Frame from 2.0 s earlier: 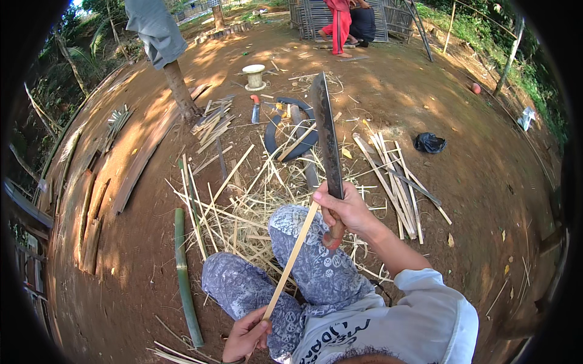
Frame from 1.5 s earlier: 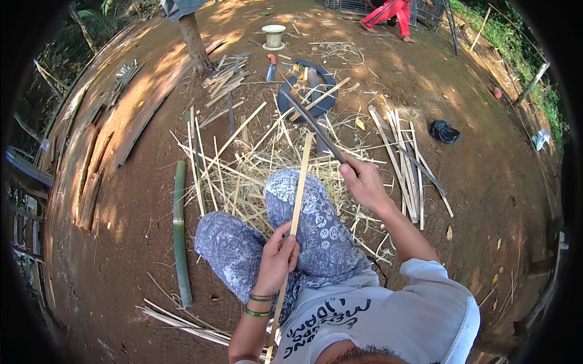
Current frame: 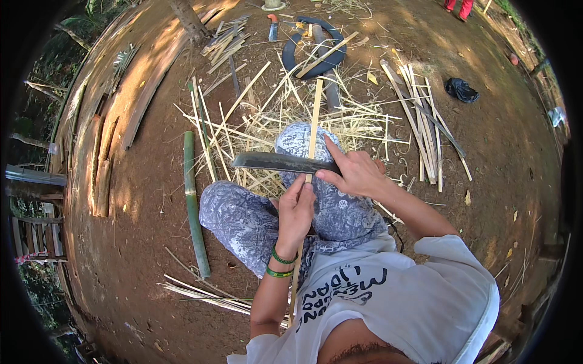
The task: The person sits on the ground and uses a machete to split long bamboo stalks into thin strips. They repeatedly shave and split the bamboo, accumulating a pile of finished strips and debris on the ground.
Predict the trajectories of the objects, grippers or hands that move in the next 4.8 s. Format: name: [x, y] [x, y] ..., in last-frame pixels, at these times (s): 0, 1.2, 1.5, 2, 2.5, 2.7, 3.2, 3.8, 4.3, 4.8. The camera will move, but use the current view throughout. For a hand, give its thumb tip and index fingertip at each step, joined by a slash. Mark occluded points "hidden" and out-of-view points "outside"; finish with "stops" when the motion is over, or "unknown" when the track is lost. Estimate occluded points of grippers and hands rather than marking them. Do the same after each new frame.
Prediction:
machete with wooden handle: [305, 166] [322, 116] [333, 117] [281, 80] [269, 107] [273, 105] [270, 105] [266, 107] [268, 106] [271, 106]
thin bamboo strip with green back: [306, 196] [252, 256] [240, 290] [214, 336] [192, 331] stops
left hand: [310, 186]/[313, 172] [288, 275]/[284, 258] [286, 271]/[274, 253] [248, 311]/[242, 310] [240, 305]/[232, 313] [249, 296]/[243, 304] [252, 300]/[252, 303] [256, 307]/[257, 307] [251, 308]/[254, 304] [245, 307]/[246, 303]
right hand: [318, 177]/[329, 136] [329, 154]/[332, 138] [327, 140]/[323, 142] [272, 87]/[262, 88] [268, 116]/[262, 121] [275, 115]/[269, 118] [271, 115]/[265, 117] [267, 118]/[262, 119] [270, 116]/[263, 118] [272, 116]/[265, 118]

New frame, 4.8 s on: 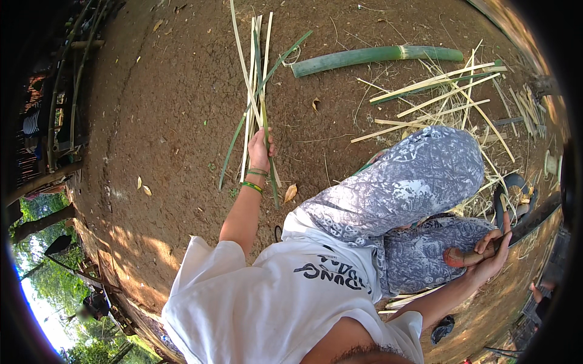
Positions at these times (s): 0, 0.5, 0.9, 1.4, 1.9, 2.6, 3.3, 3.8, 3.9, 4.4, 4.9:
machete with wooden handle: [516, 233] [516, 234] [515, 236] [514, 239] [513, 238] [556, 168] hidden [482, 241] [472, 235] [481, 232] [461, 237]
long pale bamboo strip: [258, 114] [251, 122] [258, 120] [255, 111] [213, 104] [469, 100] [529, 193] [482, 235] [476, 240] [469, 238] [471, 241]
left hand: [264, 130]/[270, 130] [261, 129]/[257, 129] [258, 125]/[264, 128] [256, 132]/[255, 135] [214, 132]/[212, 132] [420, 79]/[423, 70] [487, 155]/[488, 148] [468, 240]/[475, 236] [463, 242]/[465, 246] [448, 243]/[457, 234] [442, 248]/[453, 235]
right hand: [511, 235]/[507, 214] [511, 236]/[508, 215] [510, 238]/[508, 216] [510, 238]/[507, 217] [509, 238]/[506, 217] [532, 188]/[543, 164] [541, 205]/[549, 196] [471, 257]/[492, 248] [465, 252]/[485, 244] [467, 245]/[483, 241] [451, 251]/[483, 245]

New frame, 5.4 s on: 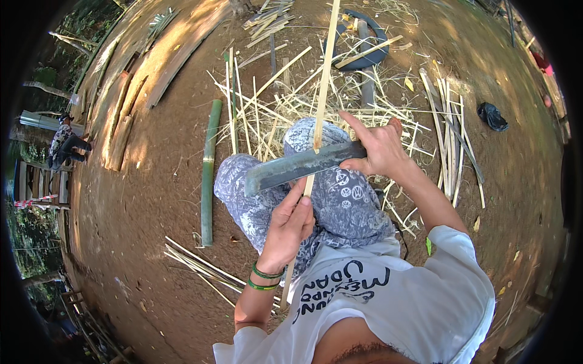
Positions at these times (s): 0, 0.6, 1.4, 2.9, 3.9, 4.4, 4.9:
machete with wooden handle: [326, 157] [417, 101] [429, 120] [418, 82] [415, 86] [415, 90] [415, 95]
long pale bamboo strip: [316, 148] [179, 182] [217, 303] hidden hidden hidden hidden
bundle of bamboo strips: [210, 270] [210, 270] [210, 270] [214, 277] [208, 276] [206, 264] [187, 226]
left hand: [308, 203]/[307, 177] [211, 244]/[212, 231] [228, 301]/[229, 305] [237, 276]/[232, 285] [223, 271]/[229, 272] [223, 259]/[227, 261] [193, 221]/[197, 227]
right hand: [339, 172]/[345, 111] [409, 112]/[399, 101] [399, 140]/[408, 97] [409, 101]/[411, 82] [405, 106]/[407, 87] [407, 113]/[410, 93] [404, 118]/[409, 95]

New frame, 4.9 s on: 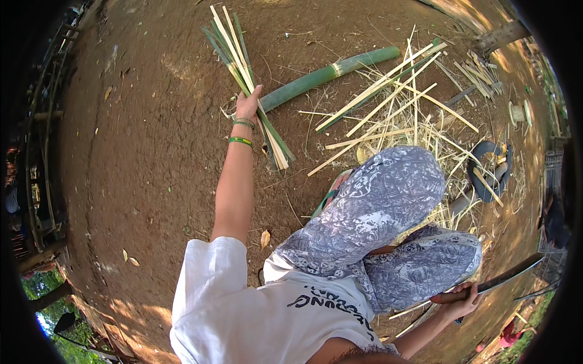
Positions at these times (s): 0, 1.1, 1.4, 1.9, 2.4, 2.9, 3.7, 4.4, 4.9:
machete with wooden handle: [492, 283] [489, 278] [489, 275] [489, 275] [489, 272] [492, 279] [489, 252] [474, 214] [469, 208]
bundle of bamboo strips: [249, 89] [263, 94] [270, 91] [272, 84] [265, 94] [282, 83] stops
left hand: [256, 90]/[249, 96] [275, 114]/[272, 107] [286, 108]/[292, 109] [288, 98]/[289, 98] [278, 123]/[281, 125] [275, 130]/[250, 129] [417, 279]/[425, 257] [390, 110]/[388, 105] [344, 132]/[342, 128]
right hand: [477, 283]/[489, 274] [473, 280]/[484, 274] [474, 278]/[485, 271] [472, 280]/[482, 272] [473, 275]/[484, 269] [478, 283]/[488, 275] [483, 254]/[485, 228] [455, 224]/[451, 226] [453, 218]/[449, 222]

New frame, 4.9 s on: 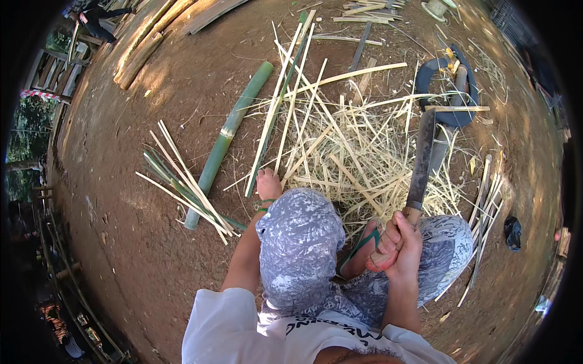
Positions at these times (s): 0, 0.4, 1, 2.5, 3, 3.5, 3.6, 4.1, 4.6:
machete with wooden handle: [418, 187] [419, 188] [425, 199] [303, 314] [304, 299] [348, 319] [363, 331] outside outside
green-skinned bamboo slat: [273, 118] [289, 111] [259, 98] outside outside outside outside outside outside
left hand: [276, 174]/[272, 172] [270, 171]/[273, 170] [209, 151]/[213, 143] outside outside outside outside outside outside
right hand: [400, 214]/[398, 220] [399, 215]/[397, 225] [402, 221]/[400, 225] [332, 362]/[330, 341] [329, 351]/[319, 333] outside/[334, 359] outside outside outside

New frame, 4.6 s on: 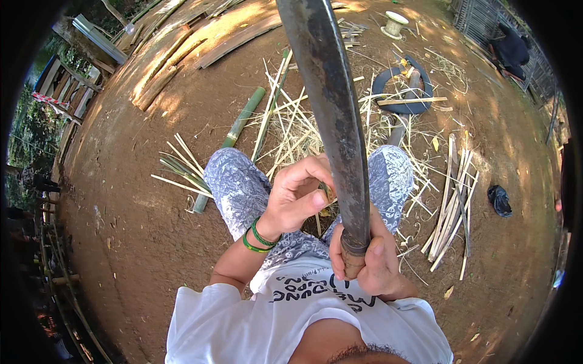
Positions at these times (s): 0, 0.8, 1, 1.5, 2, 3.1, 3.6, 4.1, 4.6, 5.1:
machete with wooden handle: [344, 150] [338, 158] [344, 159] [342, 158] [341, 157] [371, 152] [415, 130] [334, 145] stops
green-skinned bamboo slat: [325, 189] [326, 199] [328, 201] [329, 201] [329, 200] [345, 175] [304, 115] [312, 153] stops
left hand: [320, 202]/[332, 187] [330, 211]/[337, 199] [331, 214]/[335, 198] [334, 214]/[337, 199] [335, 215]/[338, 200] [356, 181]/[352, 176] [315, 123]/[314, 121] [328, 165]/[325, 158] stops
right hand: [381, 242]/[341, 183] [375, 240]/[333, 198] [379, 238]/[332, 200] [378, 238]/[333, 200] [375, 240]/[335, 206] [401, 209]/[358, 182] [398, 212]/[371, 165] [362, 186]/[339, 161] [361, 178]/[336, 160] [360, 178]/[334, 165]

